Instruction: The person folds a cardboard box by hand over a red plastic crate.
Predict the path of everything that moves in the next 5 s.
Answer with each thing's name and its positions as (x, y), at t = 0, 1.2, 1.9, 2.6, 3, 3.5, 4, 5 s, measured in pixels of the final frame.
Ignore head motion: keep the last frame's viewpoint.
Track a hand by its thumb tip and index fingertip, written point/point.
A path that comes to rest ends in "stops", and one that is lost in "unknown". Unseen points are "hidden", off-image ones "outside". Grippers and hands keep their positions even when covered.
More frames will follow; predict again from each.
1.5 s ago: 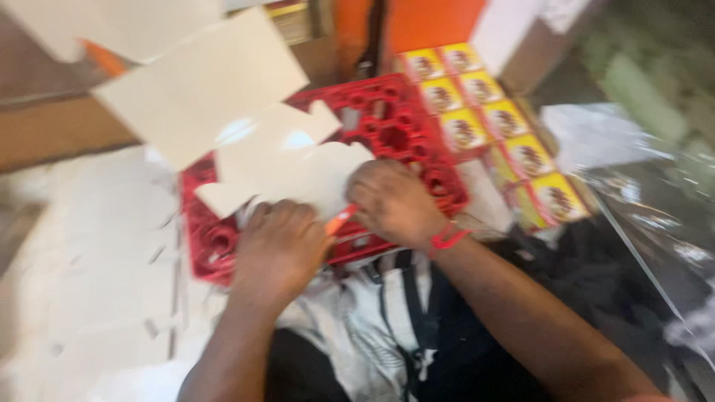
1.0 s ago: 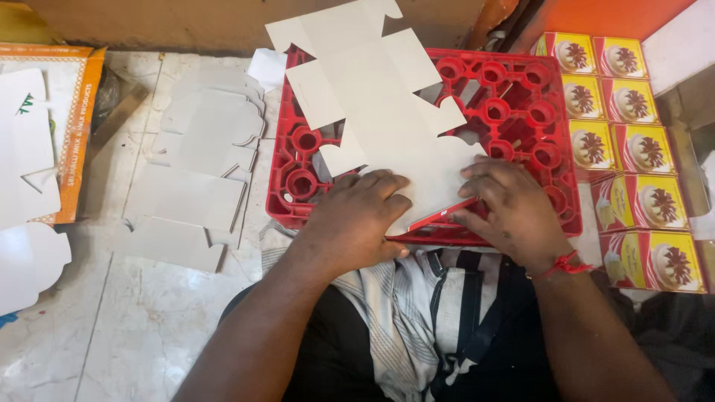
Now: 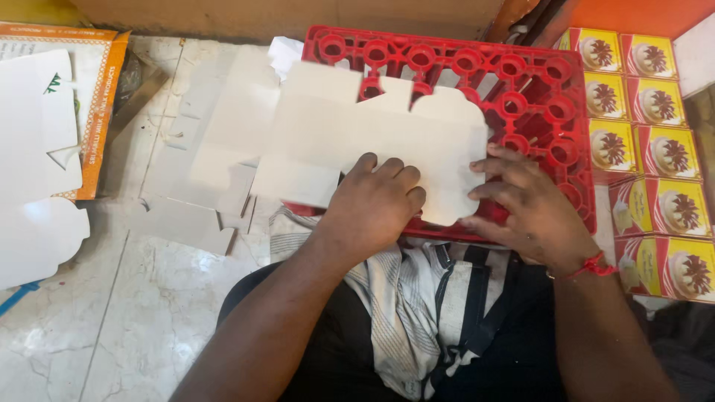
cardboard box blank with red printed flaps: (344, 136) (335, 149) (348, 147) (357, 138) (363, 138) (365, 139) (371, 144) (397, 146)
left hand: (410, 208)/(407, 204) (398, 175)/(389, 139) (401, 172)/(408, 145) (389, 237)/(389, 186) (409, 185)/(402, 174) (406, 170)/(394, 127) (378, 186)/(365, 141) (372, 224)/(375, 159)
right hand: (469, 225)/(478, 198) (409, 227)/(430, 165) (412, 241)/(435, 169) (413, 242)/(432, 167) (419, 236)/(434, 172) (402, 244)/(419, 170) (411, 237)/(422, 177) (421, 233)/(426, 176)

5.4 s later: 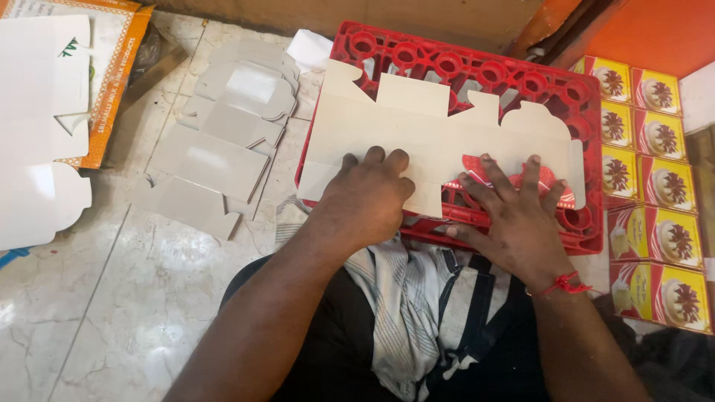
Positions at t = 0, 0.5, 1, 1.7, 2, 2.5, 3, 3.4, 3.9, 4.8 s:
cardboard box blank with red printed flaps: (442, 147) (445, 146) (445, 145) (452, 147) (457, 147) (469, 142) (478, 143) (479, 145) (487, 148) (505, 153)
left hand: (388, 209)/(394, 204) (410, 165)/(402, 141) (406, 163)/(407, 135) (451, 228)/(426, 152) (413, 225)/(398, 161) (421, 232)/(401, 161) (383, 233)/(392, 172) (384, 196)/(378, 190) (385, 165)/(374, 153) (413, 200)/(406, 195)
right hand: (450, 235)/(467, 182) (455, 233)/(466, 181) (457, 231)/(467, 182) (425, 241)/(437, 174) (434, 229)/(442, 173) (425, 228)/(442, 166) (403, 234)/(423, 166) (406, 228)/(414, 171) (409, 226)/(417, 172) (437, 194)/(434, 192)

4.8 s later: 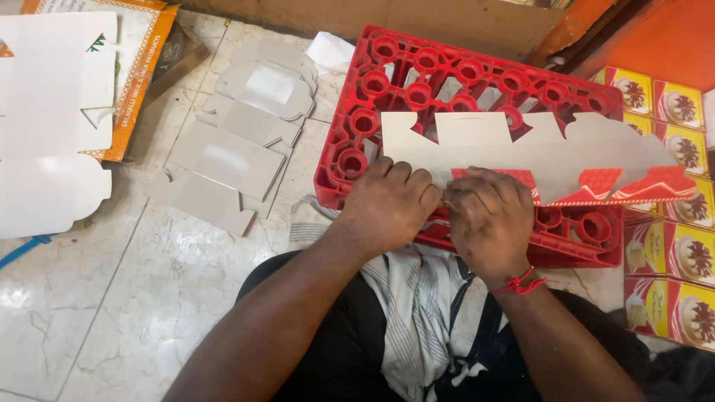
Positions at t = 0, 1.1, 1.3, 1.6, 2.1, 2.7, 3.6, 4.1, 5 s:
cardboard box blank with red printed flaps: (525, 161) (520, 165) (520, 163) (520, 162) (518, 164) (502, 178) (496, 190) (503, 93) (480, 128)
left hand: (429, 204)/(422, 199) (427, 210)/(412, 193) (421, 199)/(410, 181) (418, 199)/(415, 161) (416, 198)/(406, 183) (412, 185)/(395, 148) (444, 219)/(473, 197) (403, 152)/(411, 133) (445, 246)/(451, 237)
right hand: (453, 200)/(451, 197) (441, 209)/(448, 199) (438, 214)/(445, 196) (450, 208)/(462, 190) (481, 206)/(500, 186) (578, 219)/(588, 217) (583, 201)/(616, 178) (616, 175)/(609, 168) (501, 197)/(519, 186)

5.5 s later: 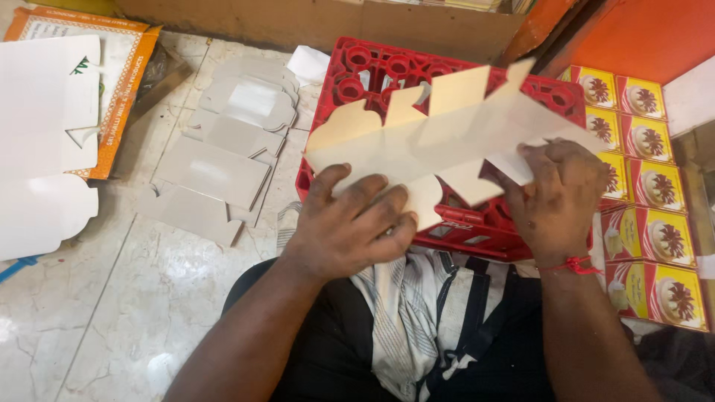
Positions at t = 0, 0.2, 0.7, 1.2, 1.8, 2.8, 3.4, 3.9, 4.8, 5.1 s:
cardboard box blank with red printed flaps: (449, 143) (480, 128) (488, 148) (483, 151) (488, 155) (488, 158) (484, 153) (484, 153) (475, 147) (471, 144)
left hand: (403, 212)/(403, 220) (399, 198)/(387, 209) (394, 205)/(395, 197) (402, 166)/(395, 140) (386, 162)/(362, 118) (425, 214)/(405, 158) (402, 212)/(373, 153) (421, 219)/(408, 164) (425, 230)/(409, 165) (431, 228)/(415, 168)
right hand: (501, 177)/(522, 151) (570, 181)/(562, 177) (486, 228)/(495, 189) (423, 175)/(430, 158) (398, 221)/(419, 167) (418, 225)/(416, 167) (419, 231)/(430, 165) (459, 222)/(450, 192) (420, 212)/(442, 161) (428, 213)/(439, 168)

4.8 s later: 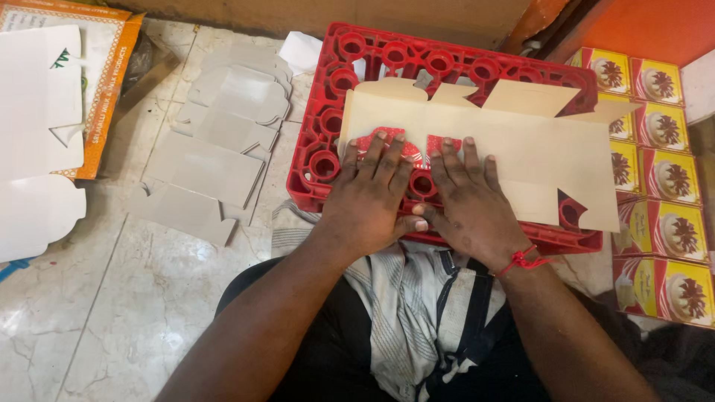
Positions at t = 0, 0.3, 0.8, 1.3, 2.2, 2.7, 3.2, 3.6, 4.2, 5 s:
cardboard box blank with red printed flaps: (475, 140) (470, 135) (463, 134) (453, 137) (453, 135) (454, 131) (456, 132) (457, 131) (468, 127) (443, 109)
left hand: (422, 228)/(405, 160) (428, 226)/(411, 162) (419, 214)/(402, 154) (433, 224)/(414, 162) (447, 226)/(440, 168) (448, 225)/(442, 167) (444, 222)/(441, 169) (441, 222)/(441, 166) (478, 233)/(485, 184) (466, 226)/(467, 167)
right hand: (417, 208)/(440, 154) (426, 208)/(437, 161) (431, 213)/(445, 157) (491, 224)/(493, 171) (498, 175)/(501, 167) (473, 171)/(479, 156) (453, 222)/(469, 161) (483, 211)/(508, 155) (569, 192)/(592, 163) (506, 248)/(497, 229)

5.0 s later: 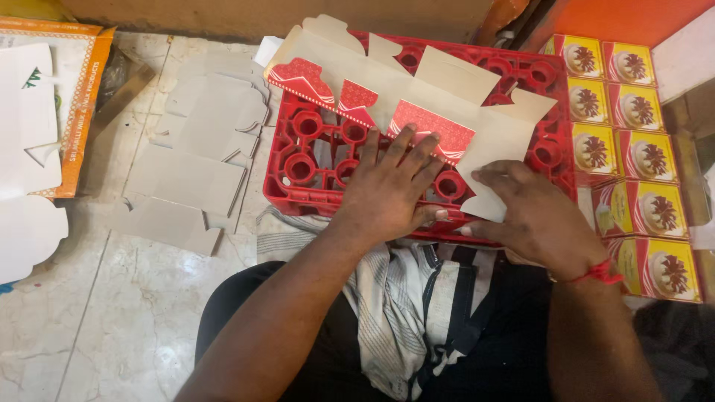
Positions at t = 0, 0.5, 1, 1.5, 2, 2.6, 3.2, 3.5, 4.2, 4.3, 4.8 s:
cardboard box blank with red printed flaps: (409, 103) (370, 118) (368, 116) (350, 128) (346, 133) (336, 134) (324, 176) (379, 167) (446, 198) (475, 182) (480, 170)
left hand: (441, 217)/(437, 159) (441, 216)/(435, 160) (440, 214)/(433, 159) (429, 192)/(435, 176) (419, 188)/(418, 181) (244, 85)/(212, 89) (259, 99)/(216, 100) (312, 111)/(301, 78) (455, 208)/(465, 161) (473, 249)/(458, 158) (435, 186)/(431, 131)
right hand: (480, 236)/(470, 217) (484, 178)/(482, 171) (471, 169)/(472, 158) (463, 182)/(461, 176) (459, 189)/(473, 178) (427, 213)/(444, 210) (354, 311)/(361, 282) (394, 207)/(387, 173) (472, 147)/(512, 156) (512, 134)/(549, 137) (497, 140)/(550, 90)

